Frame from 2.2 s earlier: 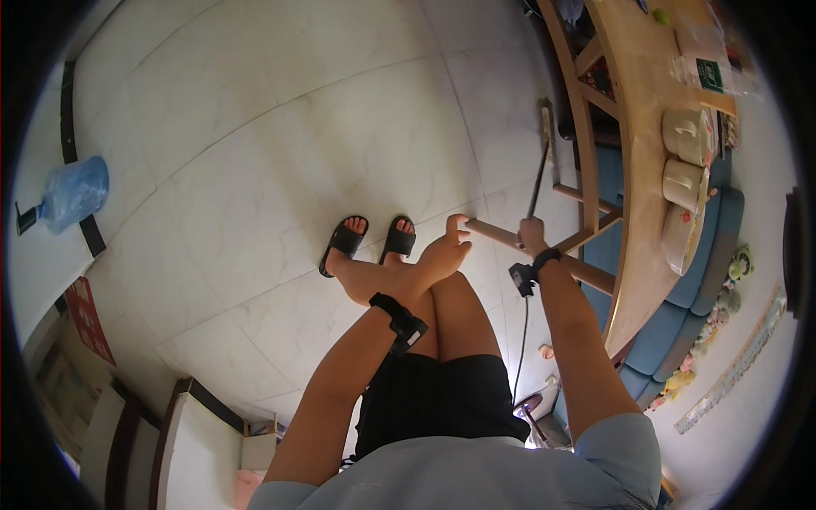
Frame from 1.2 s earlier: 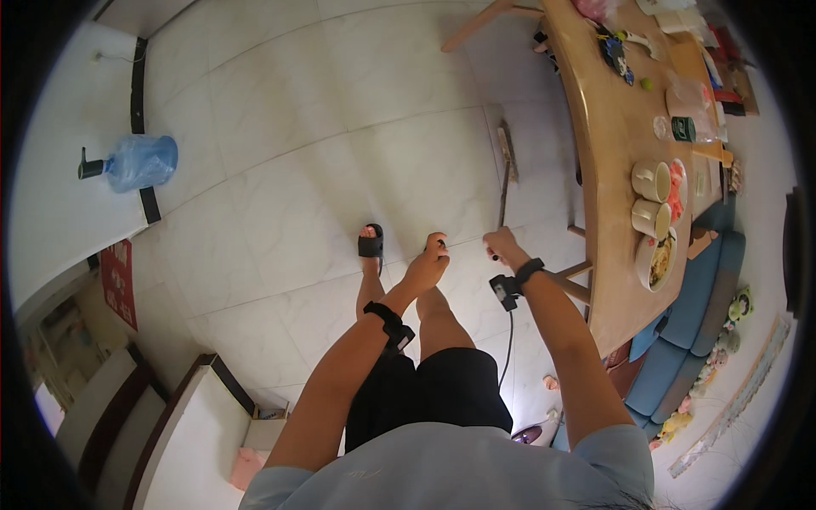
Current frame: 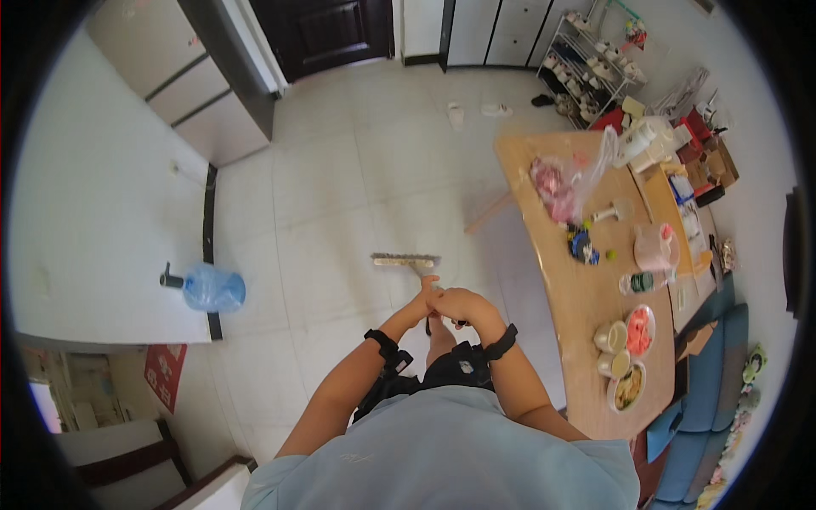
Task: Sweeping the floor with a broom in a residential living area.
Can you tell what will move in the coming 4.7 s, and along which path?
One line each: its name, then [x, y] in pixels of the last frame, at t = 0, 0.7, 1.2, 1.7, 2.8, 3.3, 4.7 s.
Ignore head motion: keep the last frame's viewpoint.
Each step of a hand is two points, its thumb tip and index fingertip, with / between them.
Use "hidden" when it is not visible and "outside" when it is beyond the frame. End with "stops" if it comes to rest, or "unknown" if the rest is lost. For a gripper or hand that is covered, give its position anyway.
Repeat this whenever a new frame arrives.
long-handled broom: [416, 269] [415, 108] [418, 57] [454, 35] [497, 13] [515, 19] [543, 37]
left hand: [447, 296]/[440, 276] [439, 147]/[441, 136] [429, 86]/[434, 83] [461, 49]/[462, 54] [491, 21]/[493, 25] [500, 24]/[502, 29] [537, 50]/[538, 52]
right hand: [440, 309]/[444, 315] [422, 124]/[428, 139] [413, 61]/[419, 76] [449, 36]/[452, 42] [498, 15]/[498, 15] [509, 20]/[508, 22] [533, 28]/[536, 34]

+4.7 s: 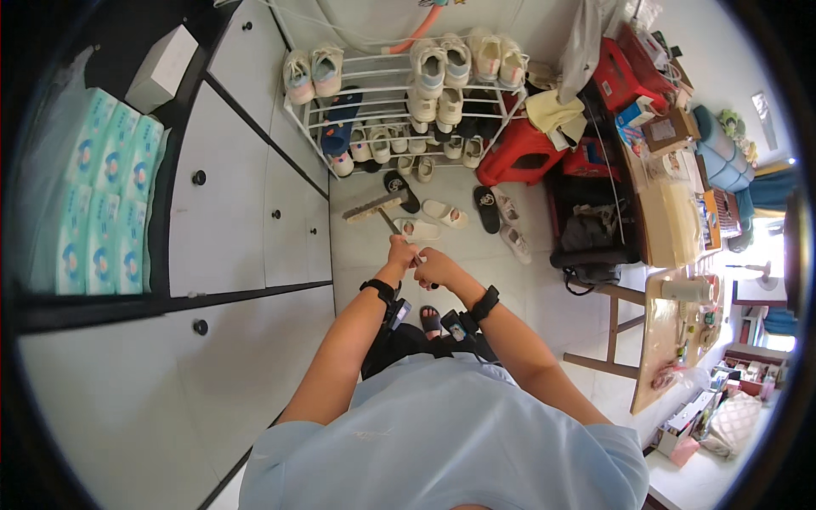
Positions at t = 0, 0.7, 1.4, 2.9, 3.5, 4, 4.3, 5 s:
long-handled broom: [388, 221] [366, 201] [378, 206] [384, 277] [411, 340] [416, 361] [441, 360] [448, 352]
left hand: [417, 249]/[406, 237] [356, 261]/[357, 258] [375, 256]/[375, 253] [405, 313]/[402, 303] [426, 374]/[424, 363] [435, 393]/[435, 385] [443, 389]/[448, 377] [445, 377]/[441, 364]
right hand: [419, 279]/[418, 264] [385, 235]/[387, 235] [402, 250]/[404, 248] [407, 323]/[401, 321] [433, 388]/[429, 389] [439, 400]/[436, 399] [437, 406]/[435, 395] [448, 394]/[448, 385]

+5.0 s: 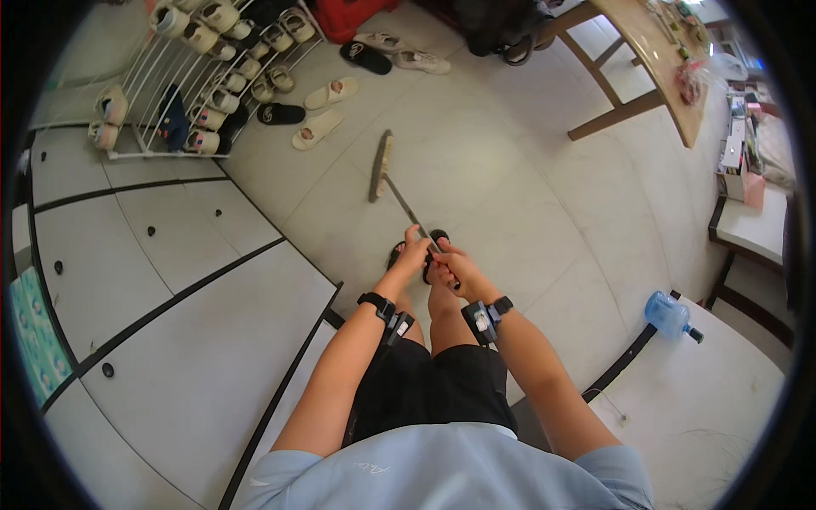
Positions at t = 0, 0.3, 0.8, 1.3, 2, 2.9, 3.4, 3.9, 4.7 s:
long-handled broom: [404, 207] [482, 212] [407, 138] [349, 90] [300, 107] [334, 112] [315, 95] [392, 93] [452, 42]
white slide slipper: [316, 129] [316, 129] [316, 129] [316, 129] [307, 144] [275, 191] stops
white slide slipper: [331, 93] [331, 93] [331, 93] [331, 93] [309, 121] [264, 175] stops
black slipper with white logo: [282, 113] [282, 113] [282, 113] [282, 113] [270, 122] stops
left hand: [426, 238]/[415, 227] [503, 256]/[492, 241] [435, 189]/[425, 175] [370, 118]/[364, 112] [336, 138]/[342, 132] [382, 145]/[382, 151] [348, 124]/[348, 120] [411, 133]/[410, 123] [464, 76]/[456, 72]
right hand: [438, 255]/[438, 245] [498, 272]/[494, 269] [427, 205]/[428, 206] [355, 137]/[358, 138] [322, 153]/[328, 154] [347, 139]/[349, 140] [336, 127]/[336, 125] [407, 124]/[404, 124] [452, 91]/[457, 85]

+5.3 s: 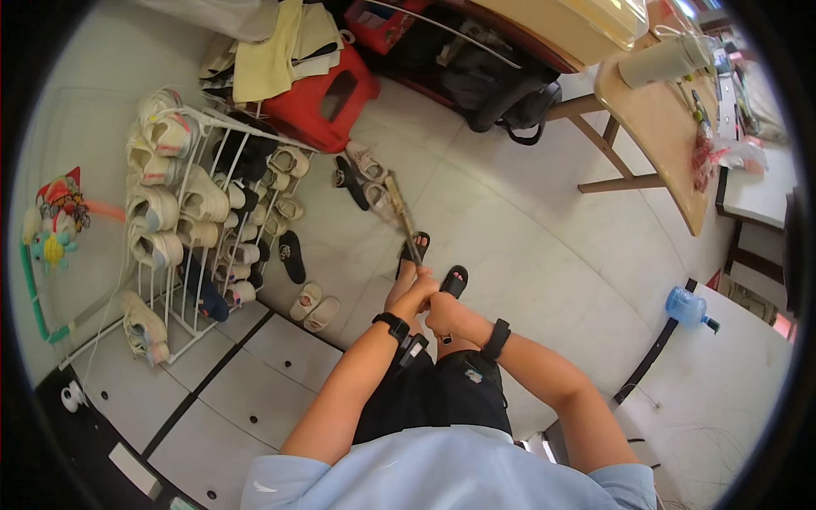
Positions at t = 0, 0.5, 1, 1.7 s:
long-handled broom: [407, 229] [395, 274] [391, 212] [421, 194]
black slipper with white logo: [351, 182] [313, 197] stops
white sneaker: [380, 203] [308, 247] stops
white sneaker: [365, 161] [358, 187] [346, 184] [359, 167]
left hand: [426, 282]/[423, 264] [444, 303]/[446, 300] [419, 248]/[424, 243] [456, 238]/[456, 234]
right hand: [432, 317]/[429, 314] [446, 333]/[439, 328] [411, 282]/[413, 281] [460, 254]/[459, 250]

